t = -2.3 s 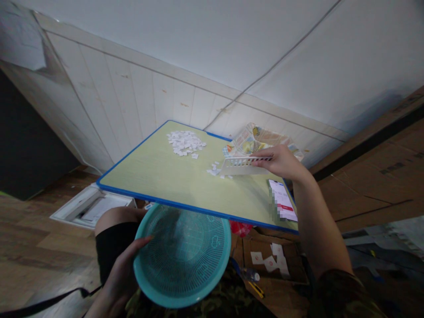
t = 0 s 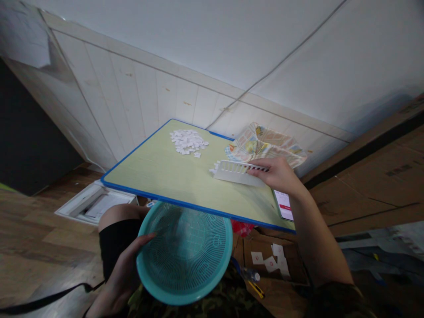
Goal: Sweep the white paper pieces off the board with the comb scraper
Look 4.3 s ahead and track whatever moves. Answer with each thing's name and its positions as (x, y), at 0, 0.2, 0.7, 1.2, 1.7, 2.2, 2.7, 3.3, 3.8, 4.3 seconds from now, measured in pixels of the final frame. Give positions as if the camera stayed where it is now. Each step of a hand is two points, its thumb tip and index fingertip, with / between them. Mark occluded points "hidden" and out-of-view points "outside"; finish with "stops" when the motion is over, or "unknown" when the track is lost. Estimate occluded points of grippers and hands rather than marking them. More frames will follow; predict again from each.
white slotted comb scraper: (240, 173) (239, 172) (240, 171) (239, 172) (243, 170) (239, 168) (246, 172) (242, 170) (242, 166) (252, 174)
small cluster of white paper pieces: (215, 169) (214, 168) (214, 170) (214, 170) (216, 169) (217, 168) (218, 167) (217, 168) (221, 174) (226, 169)
right hand: (250, 171)/(245, 166) (248, 171)/(244, 166) (249, 169)/(244, 164) (250, 170)/(244, 165) (250, 168)/(245, 163) (247, 165)/(243, 161) (254, 169)/(248, 164) (250, 167)/(244, 162) (251, 163)/(247, 158) (260, 172)/(256, 165)

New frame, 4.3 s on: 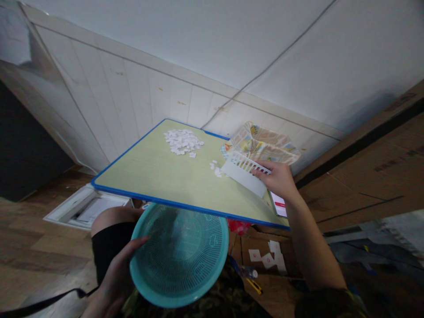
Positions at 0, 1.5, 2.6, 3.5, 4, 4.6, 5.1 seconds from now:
white slotted comb scraper: (247, 173) (232, 168) (241, 193) (234, 193) (229, 193) (231, 202) (230, 203)
teal plastic colander: (180, 252) (180, 252) (182, 248) (185, 244) (184, 245) (186, 246) (186, 248)
right hand: (255, 171)/(251, 164) (242, 168)/(238, 162) (253, 198)/(246, 193) (247, 200)/(240, 195) (243, 200)/(235, 196) (246, 206)/(237, 204) (246, 207)/(238, 205)

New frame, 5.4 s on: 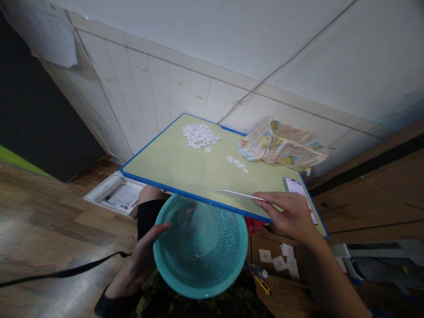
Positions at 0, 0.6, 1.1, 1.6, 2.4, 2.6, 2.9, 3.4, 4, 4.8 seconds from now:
white slotted comb scraper: (246, 196) (246, 205) (236, 173) (241, 193) (245, 200) (239, 200) (244, 207) (255, 171) (243, 156) (237, 140)
teal plastic colander: (201, 243) (201, 241) (200, 239) (200, 238) (201, 238) (200, 238) (200, 238) (197, 238) (193, 240) (192, 237)
left hand: (174, 226)/(180, 223) (173, 225)/(179, 223) (173, 223)/(179, 220) (172, 223)/(179, 218) (173, 223)/(180, 217) (173, 224)/(178, 221) (173, 224)/(178, 220) (173, 225)/(179, 220) (169, 223)/(173, 217) (165, 220)/(168, 218)
right hand: (260, 203)/(253, 199) (262, 210)/(254, 206) (250, 180)/(244, 176) (259, 204)/(250, 198) (263, 210)/(253, 204) (258, 211)/(246, 204) (262, 216)/(252, 212) (272, 182)/(267, 176) (252, 159)/(247, 155) (245, 141)/(241, 137)

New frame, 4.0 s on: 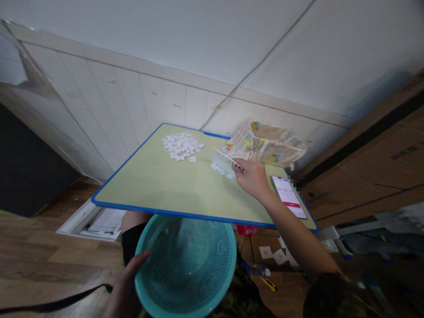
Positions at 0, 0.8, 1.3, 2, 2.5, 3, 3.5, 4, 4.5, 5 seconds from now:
white slotted comb scraper: (227, 163) (219, 147) (217, 152) (218, 158) (215, 158) (213, 163) (211, 158) (213, 160) (214, 171) (215, 181)
left hand: (157, 251)/(161, 241) (151, 249)/(157, 243) (151, 251)/(158, 244) (149, 251)/(157, 245) stops
right hand: (237, 166)/(232, 161) (228, 147)/(223, 144) (227, 152)/(221, 148) (228, 158)/(222, 156) (224, 158)/(218, 155) (224, 163)/(218, 161) (221, 158)/(216, 157) (224, 160)/(217, 158) (225, 171)/(217, 169) (231, 185)/(222, 181)

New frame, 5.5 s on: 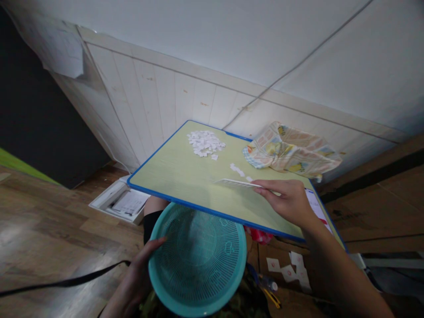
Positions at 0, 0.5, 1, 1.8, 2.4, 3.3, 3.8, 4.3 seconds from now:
white slotted comb scraper: (242, 184) (235, 186) (243, 191) (245, 193) (243, 186) (241, 199) (244, 199) (242, 210)
right hand: (258, 190)/(251, 185) (253, 192)/(242, 189) (260, 196)/(250, 193) (262, 200)/(253, 196) (257, 193)/(250, 188) (259, 203)/(251, 202) (262, 204)/(253, 201) (265, 214)/(255, 212)

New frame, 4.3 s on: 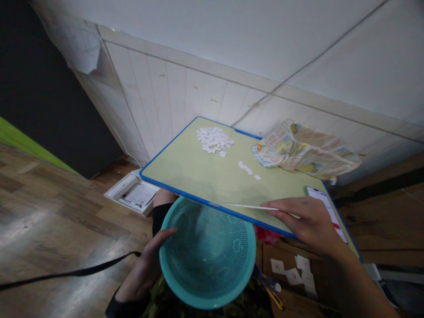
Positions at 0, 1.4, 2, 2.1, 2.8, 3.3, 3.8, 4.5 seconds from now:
white slotted comb scraper: (250, 207) (243, 204) (282, 183) (277, 174) (249, 149) (253, 152) (248, 152) (251, 150)
small cluster of white paper pieces: (248, 170) (248, 170) (248, 170) (248, 170) (242, 161) (237, 155) stops
right hand: (274, 212)/(264, 209) (260, 209)/(250, 207) (297, 189)/(293, 184) (289, 178)/(285, 171) (258, 148)/(254, 143) (261, 150)/(257, 145) (257, 151)/(252, 146) (262, 150)/(256, 146)

